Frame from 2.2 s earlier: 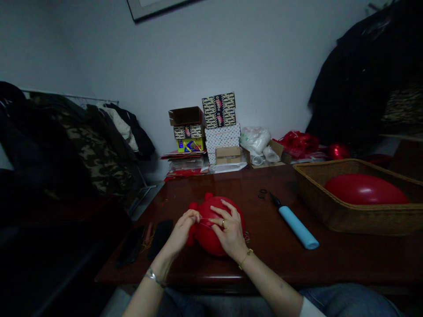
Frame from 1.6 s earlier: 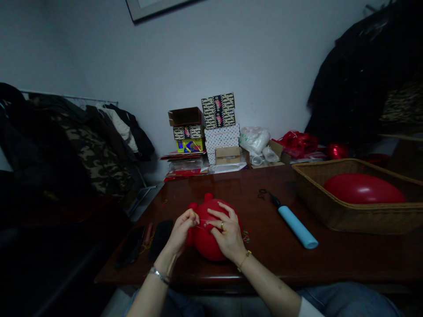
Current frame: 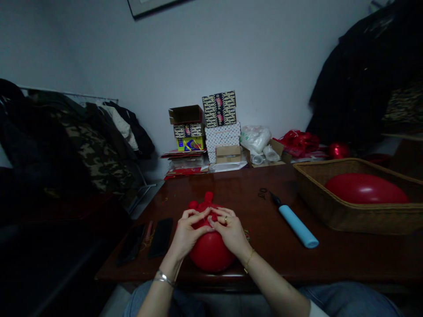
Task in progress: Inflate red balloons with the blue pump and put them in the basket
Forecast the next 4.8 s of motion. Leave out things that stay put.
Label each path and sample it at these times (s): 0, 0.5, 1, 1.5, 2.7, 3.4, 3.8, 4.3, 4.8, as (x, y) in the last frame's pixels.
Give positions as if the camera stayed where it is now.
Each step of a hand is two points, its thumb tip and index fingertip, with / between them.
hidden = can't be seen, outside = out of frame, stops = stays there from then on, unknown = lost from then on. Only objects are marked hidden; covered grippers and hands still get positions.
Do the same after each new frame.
left hand: (212, 228)/(208, 210) (217, 223)/(218, 214) (210, 224)/(221, 216) (210, 225)/(223, 218) (207, 218)/(208, 217) (204, 224)/(205, 217) (205, 225)/(206, 221) (200, 219)/(201, 218) (204, 225)/(204, 218)
right hand: (211, 220)/(212, 229) (218, 220)/(211, 222) (221, 218)/(216, 208) (216, 218)/(211, 219) (213, 216)/(214, 207) (209, 222)/(205, 222) (211, 222)/(203, 223) (210, 223)/(205, 224) (212, 221)/(207, 221)

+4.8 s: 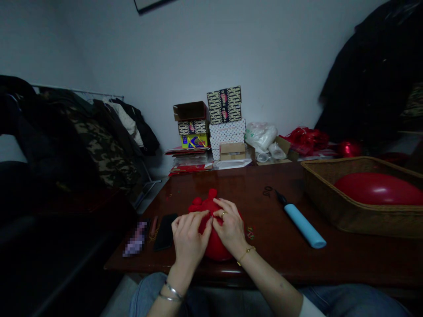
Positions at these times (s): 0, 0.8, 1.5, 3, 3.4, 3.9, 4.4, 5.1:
left hand: (209, 221)/(208, 215) (208, 219)/(209, 218) (206, 219)/(208, 216) (209, 207)/(207, 214) (208, 209)/(207, 214) (214, 216)/(214, 208) (214, 215)/(217, 209) (214, 215)/(219, 208)
right hand: (217, 218)/(211, 218) (215, 220)/(210, 221) (219, 217)/(214, 214) (216, 217)/(212, 217) (216, 216)/(213, 214) (216, 217)/(211, 214) (220, 215)/(212, 212) (223, 216)/(221, 214)

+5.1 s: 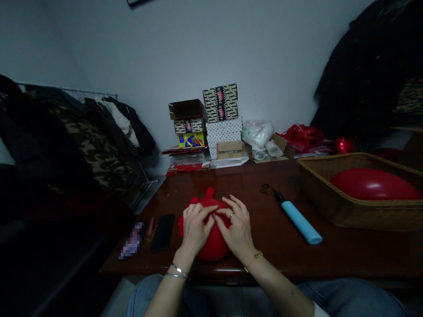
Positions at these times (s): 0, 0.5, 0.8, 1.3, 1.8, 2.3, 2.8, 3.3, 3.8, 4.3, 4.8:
inflated red balloon: (213, 232) (213, 231) (213, 231) (213, 230) (212, 231) (211, 231) (210, 230) (211, 223) (219, 211) (236, 200) (265, 189)
left hand: (211, 215)/(216, 207) (212, 217)/(219, 208) (212, 217)/(219, 209) (207, 213)/(208, 212) (212, 216)/(210, 215) (211, 226)/(206, 204) (210, 253)/(203, 206) (211, 244)/(204, 203) (218, 234)/(212, 196) (235, 223)/(230, 186) unknown
right hand: (219, 216)/(217, 214) (219, 213)/(216, 215) (222, 212)/(218, 214) (223, 213)/(219, 208) (212, 225)/(211, 204) (208, 239)/(212, 204) (220, 261)/(216, 205) (220, 249)/(215, 203) (229, 235)/(222, 197) (245, 223)/(242, 190) (271, 212)/(271, 183)

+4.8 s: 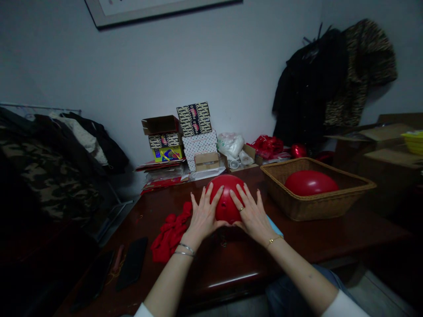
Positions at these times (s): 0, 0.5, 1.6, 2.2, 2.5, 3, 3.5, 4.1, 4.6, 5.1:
inflated red balloon: (227, 199) (245, 190) (271, 166) (282, 158) (286, 156) (290, 158) (287, 158) (284, 156) (286, 157) (287, 158)
right hand: (235, 220)/(230, 193) (254, 211)/(251, 185) (278, 183)/(283, 159) (284, 174)/(291, 151) (289, 171)/(292, 150) (297, 173)/(295, 154) (299, 163)/(301, 149) (291, 159)/(292, 149) stops

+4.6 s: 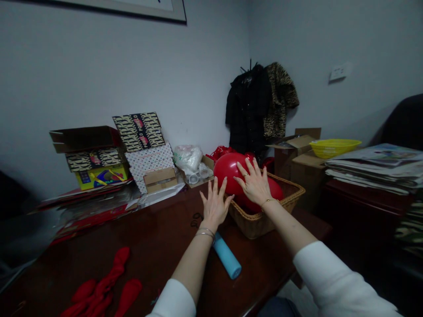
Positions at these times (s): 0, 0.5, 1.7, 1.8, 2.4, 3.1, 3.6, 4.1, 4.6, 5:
deflated red balloon: (130, 293) (130, 293) (130, 293) (130, 293) (130, 293) (134, 294) (138, 295) (135, 297) (140, 297) (137, 301)
left hand: (231, 197)/(226, 179) (228, 201)/(223, 183) outside/(96, 295) outside/(89, 301) outside outside/(122, 310) outside outside outside/(121, 313) outside/(117, 316)
right hand: (237, 178)/(239, 164) (236, 180)/(238, 165) (151, 308)/(156, 274) (148, 313)/(153, 279) outside/(126, 301) outside/(113, 303) (128, 313)/(129, 312) (130, 309)/(131, 311) (135, 302)/(136, 302) (137, 296)/(137, 297)

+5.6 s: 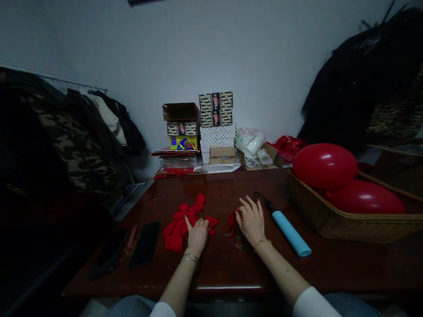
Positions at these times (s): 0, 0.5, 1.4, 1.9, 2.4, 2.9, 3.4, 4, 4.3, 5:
deflated red balloon: (232, 220) (228, 218) (213, 217) (207, 221) (207, 218) (203, 207) (204, 206) (200, 209) stops
deflated red balloon: (211, 224) (199, 221) (192, 219) hidden hidden hidden hidden hidden hidden hidden
blue hand pump: (289, 231) (289, 231) (289, 231) (289, 231) (286, 226) (248, 237) (242, 239) (237, 238) (235, 238) (232, 238)
left hand: (207, 227)/(208, 226) (195, 226)/(193, 218) (209, 218)/(209, 216) (210, 220)/(206, 213) (207, 216)/(204, 209) (203, 207)/(200, 201) (204, 204)/(202, 199) (205, 204)/(210, 209) stops
right hand: (239, 211)/(238, 212) (233, 209)/(232, 209) (220, 224)/(218, 222) (244, 220)/(244, 211) (283, 228)/(285, 216) (250, 241)/(243, 221) (245, 244)/(238, 223) (239, 243)/(233, 223) (238, 244)/(232, 224) (232, 245)/(230, 224)

